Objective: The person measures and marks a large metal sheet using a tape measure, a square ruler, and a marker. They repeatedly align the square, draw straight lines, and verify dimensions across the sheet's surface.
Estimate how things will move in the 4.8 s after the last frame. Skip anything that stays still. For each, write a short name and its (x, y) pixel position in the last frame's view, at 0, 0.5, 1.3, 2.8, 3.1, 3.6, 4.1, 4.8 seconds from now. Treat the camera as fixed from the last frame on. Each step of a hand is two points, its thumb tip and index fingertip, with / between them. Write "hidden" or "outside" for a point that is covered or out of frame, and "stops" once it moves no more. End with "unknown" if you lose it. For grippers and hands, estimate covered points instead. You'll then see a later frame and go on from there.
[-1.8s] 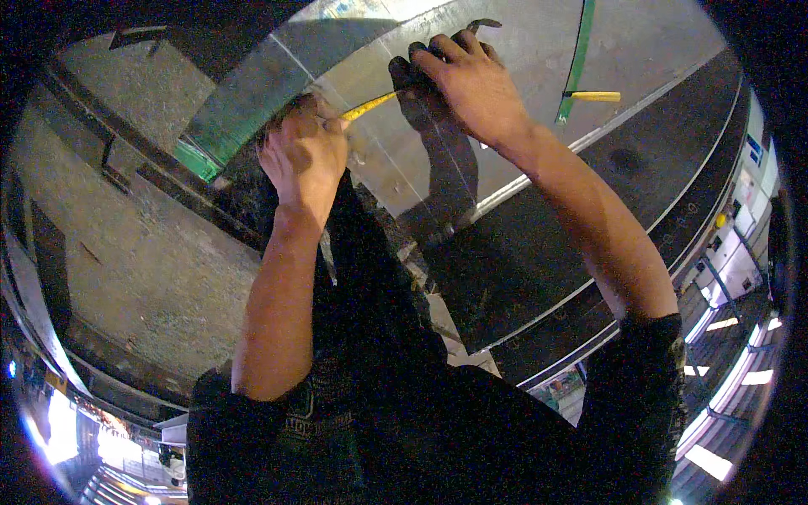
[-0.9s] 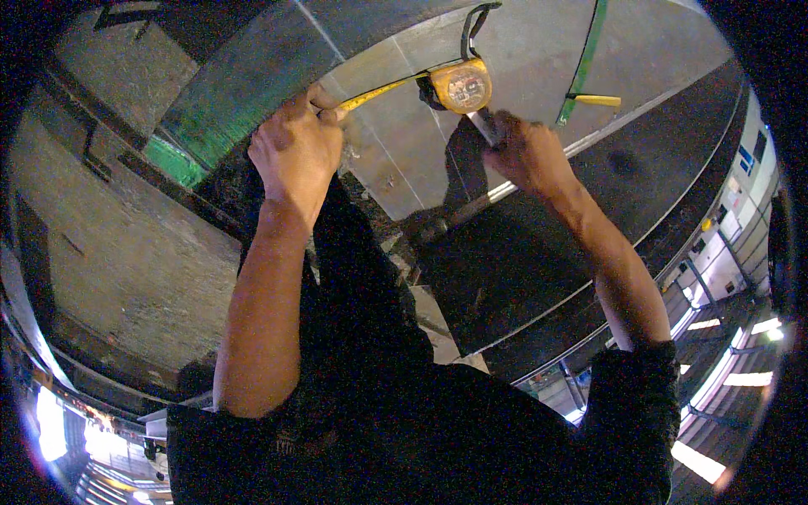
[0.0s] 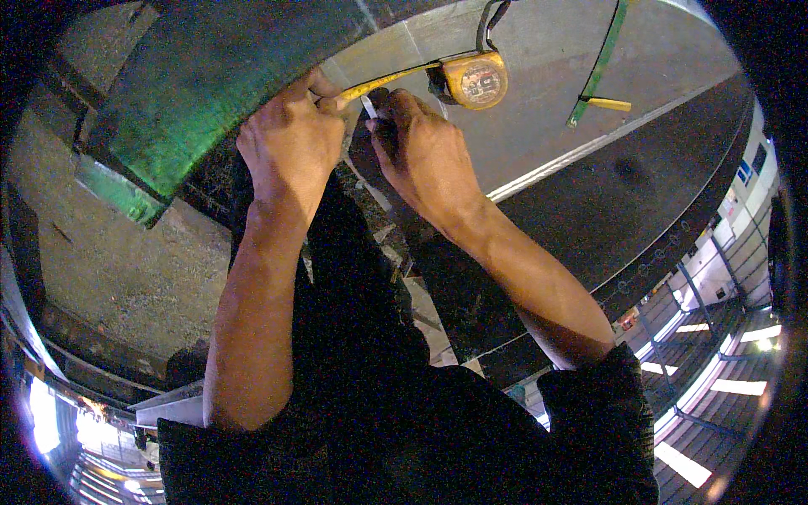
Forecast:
yellow tape measure: (475, 81) (475, 81) (475, 81) hidden (307, 235) (301, 258) (284, 211) (374, 205)
white chalk marker: (370, 109) (366, 104) (365, 105) hidden (320, 239) (315, 263) (309, 218) (398, 223)
left hand: (329, 94)/(319, 92) (331, 92)/(319, 86) (333, 90)/(321, 87) (176, 161)/(174, 136) (281, 171)/(312, 120) (328, 233)/(365, 202) (208, 152)/(222, 126) (252, 127)/(297, 92)
right hand: (378, 128)/(391, 110) (378, 125)/(390, 107) (375, 129)/(386, 110) (239, 242)/(265, 233) (293, 245)/(316, 239) (288, 266)/(318, 257) (267, 228)/(309, 200) (360, 205)/(388, 211)

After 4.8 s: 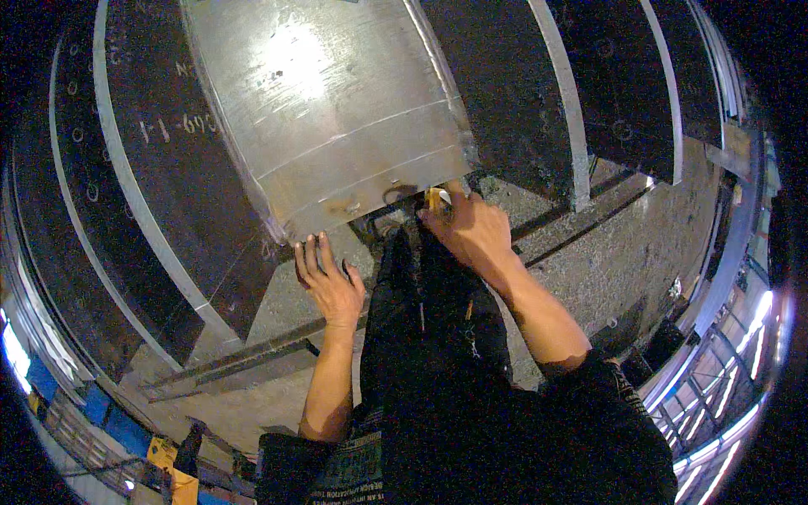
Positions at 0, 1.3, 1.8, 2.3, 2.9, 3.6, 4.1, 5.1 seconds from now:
yellow tape measure: (436, 199) (414, 197) (432, 197) (421, 242) (494, 242) (484, 236) (414, 228) (318, 16)
white chalk marker: (444, 196) (418, 195) (441, 196) (430, 238) hidden hidden (427, 219) hidden
left hand: (344, 261)/(323, 235) (348, 258)/(326, 233) (346, 259)/(324, 234) (359, 276)/(330, 247) (336, 264)/(303, 253) (443, 246)/(432, 217) (365, 259)/(361, 240) (347, 250)/(334, 231)
right hand: (428, 213)/(452, 186) (402, 217)/(428, 187) (422, 211)/(449, 186) (419, 254)/(439, 225) (485, 247)/(508, 241) (476, 244)/(502, 229) (413, 240)/(435, 207) (327, 20)/(336, 6)

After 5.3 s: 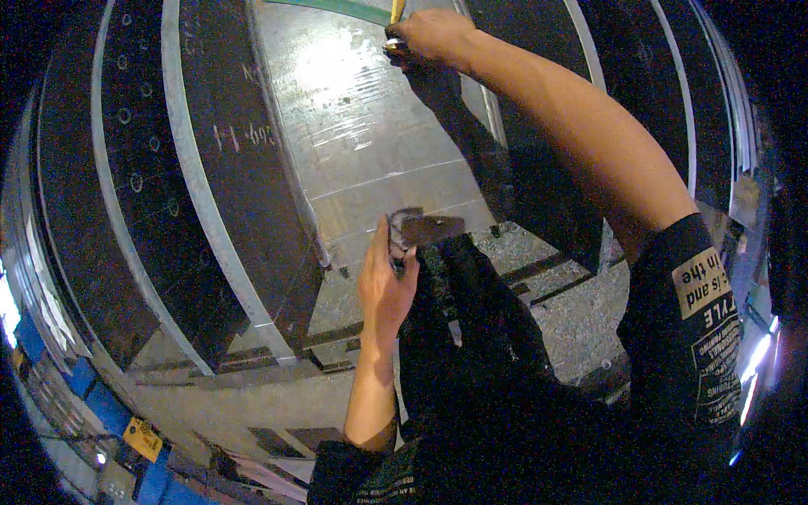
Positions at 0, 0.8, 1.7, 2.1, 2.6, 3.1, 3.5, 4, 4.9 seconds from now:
yellow tape measure: (396, 48) (388, 37) (372, 33) (379, 24) (379, 24) (373, 20) (397, 17) (386, 24) hidden
white chalk marker: hidden hidden hidden hidden (391, 82) hidden hidden hidden (522, 229)
green metal ruler: (343, 6) (343, 6) (343, 6) (343, 6) (343, 6) (343, 6) hidden hidden (416, 234)
left hand: (412, 251)/(384, 217) (403, 236)/(392, 231) (419, 282)/(409, 269) (395, 311)/(386, 299) (364, 326)/(357, 314) (373, 315)/(365, 304) (367, 318)/(363, 309) (368, 309)/(364, 299) (359, 253)/(362, 256)
right hand: (394, 52)/(408, 44) (387, 45)/(394, 40) (365, 41)/(373, 32) (341, 98)/(353, 81) (400, 101)/(408, 84) (395, 9)/(407, 1) (438, 14)/(450, 8) outside (493, 225)/(500, 211)

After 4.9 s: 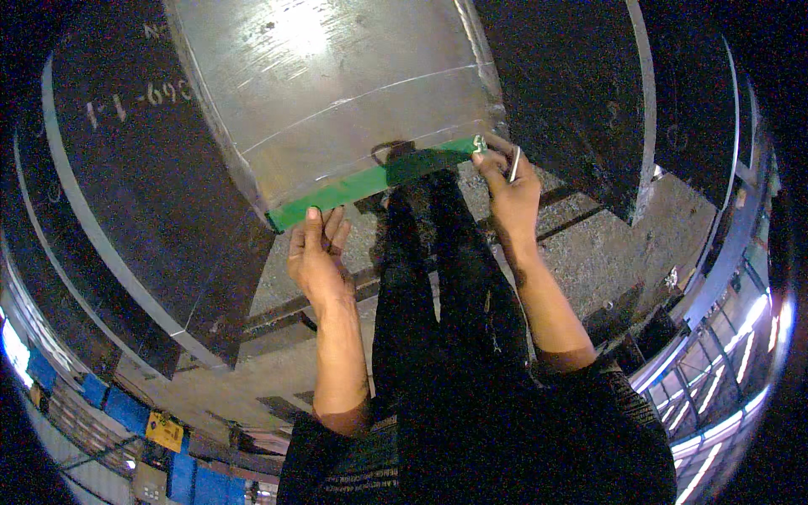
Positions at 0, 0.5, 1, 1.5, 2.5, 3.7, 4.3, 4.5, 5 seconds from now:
white chalk marker: (514, 164) (490, 160) (463, 156) (467, 153) (466, 158) (405, 177) (509, 215) (504, 204) (511, 209)
green metal ruler: (376, 179) (381, 168) (383, 166) (372, 172) (369, 174) (387, 164) (434, 165) (428, 147) (438, 145)
left hand: (311, 212)/(317, 213) (311, 201)/(318, 213) (312, 201)/(318, 215) (319, 198)/(322, 214) (325, 204)/(310, 197) (323, 208)/(314, 197) (366, 253)/(339, 229) (357, 225)/(328, 181) (355, 226)/(316, 176)
right hand: (475, 160)/(484, 142) (477, 173)/(483, 133) (471, 168)/(463, 135) (479, 164)/(465, 133) (481, 166)/(463, 133) (412, 188)/(408, 147) (477, 223)/(493, 188) (464, 213)/(486, 180) (469, 214)/(489, 185)

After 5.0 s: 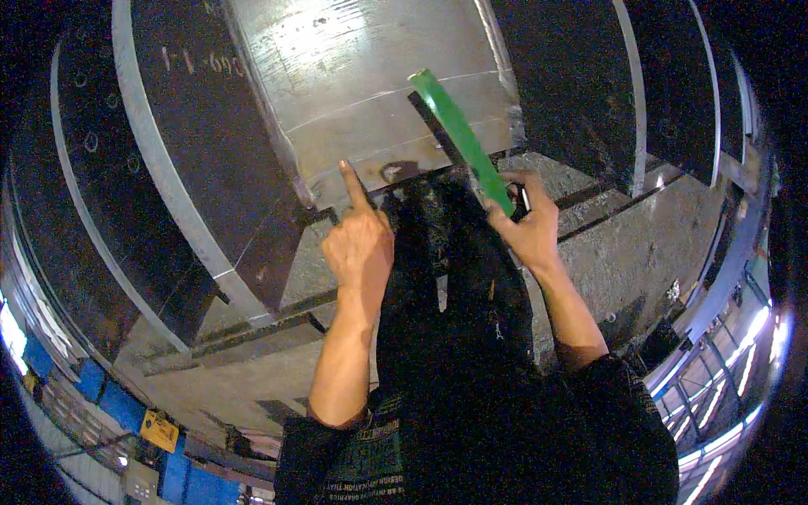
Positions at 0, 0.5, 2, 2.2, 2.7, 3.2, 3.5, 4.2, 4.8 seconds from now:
white chalk marker: (525, 199) (459, 163) (532, 219) (530, 216) (523, 199) (531, 213) (519, 204) (550, 254) (575, 119)
green metal ruler: (462, 136) (397, 119) (533, 155) (530, 157) (524, 142) (534, 161) (524, 156) (560, 205) (575, 161)
left hand: (378, 214)/(345, 164) (374, 274)/(357, 261) (244, 293)/(251, 292) (231, 291)/(238, 291) (232, 302)/(240, 302) (249, 324)/(257, 324) (254, 331)/(263, 330) (280, 331)/(285, 333) (303, 345)/(306, 347)
right hand: (487, 204)/(505, 178) (424, 187)/(445, 151) (548, 231)/(553, 217) (543, 226)/(548, 210) (532, 219)/(542, 198) (533, 228)/(544, 213) (522, 212)/(532, 197) (562, 271)/(570, 256) (615, 161)/(621, 153)

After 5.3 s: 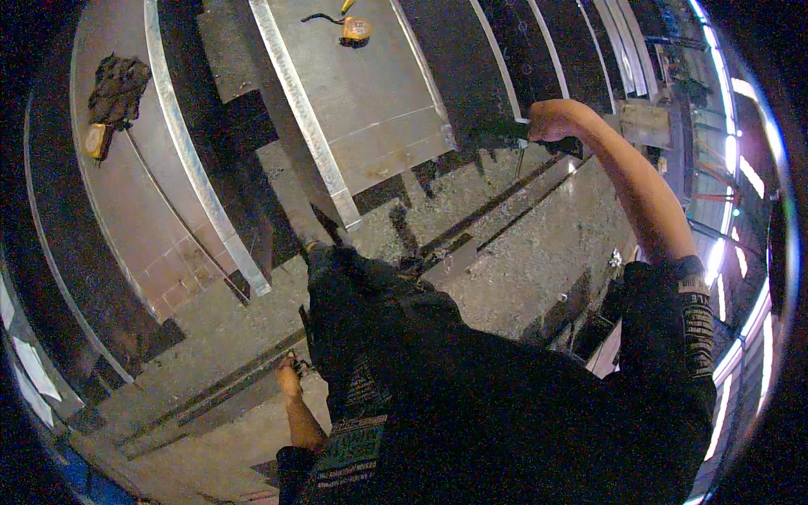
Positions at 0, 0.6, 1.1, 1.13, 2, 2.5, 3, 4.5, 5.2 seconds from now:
white chalk marker: (523, 140) (518, 142) (515, 124) (517, 130) (499, 183) (473, 181) (460, 178) (473, 217) (485, 223)
green metal ruler: (500, 130) (501, 146) (494, 131) (497, 136) (480, 153) (471, 151) (459, 148) (454, 176) (463, 185)
left hand: (290, 351)/(296, 353) (292, 353)/(297, 355) (282, 357)/(287, 359) (285, 352)/(289, 354) (280, 338)/(284, 341) (283, 345)/(286, 349) (326, 345)/(330, 347) (363, 231)/(343, 188) (376, 214)/(355, 185)
right hand: (528, 139)/(536, 138) (539, 154)/(545, 154) (527, 144)/(532, 144) (524, 146)/(529, 149) (516, 190)/(515, 177) (478, 188)/(480, 178) (469, 180)/(471, 173) (472, 225)/(473, 204) (484, 226)/(484, 219)

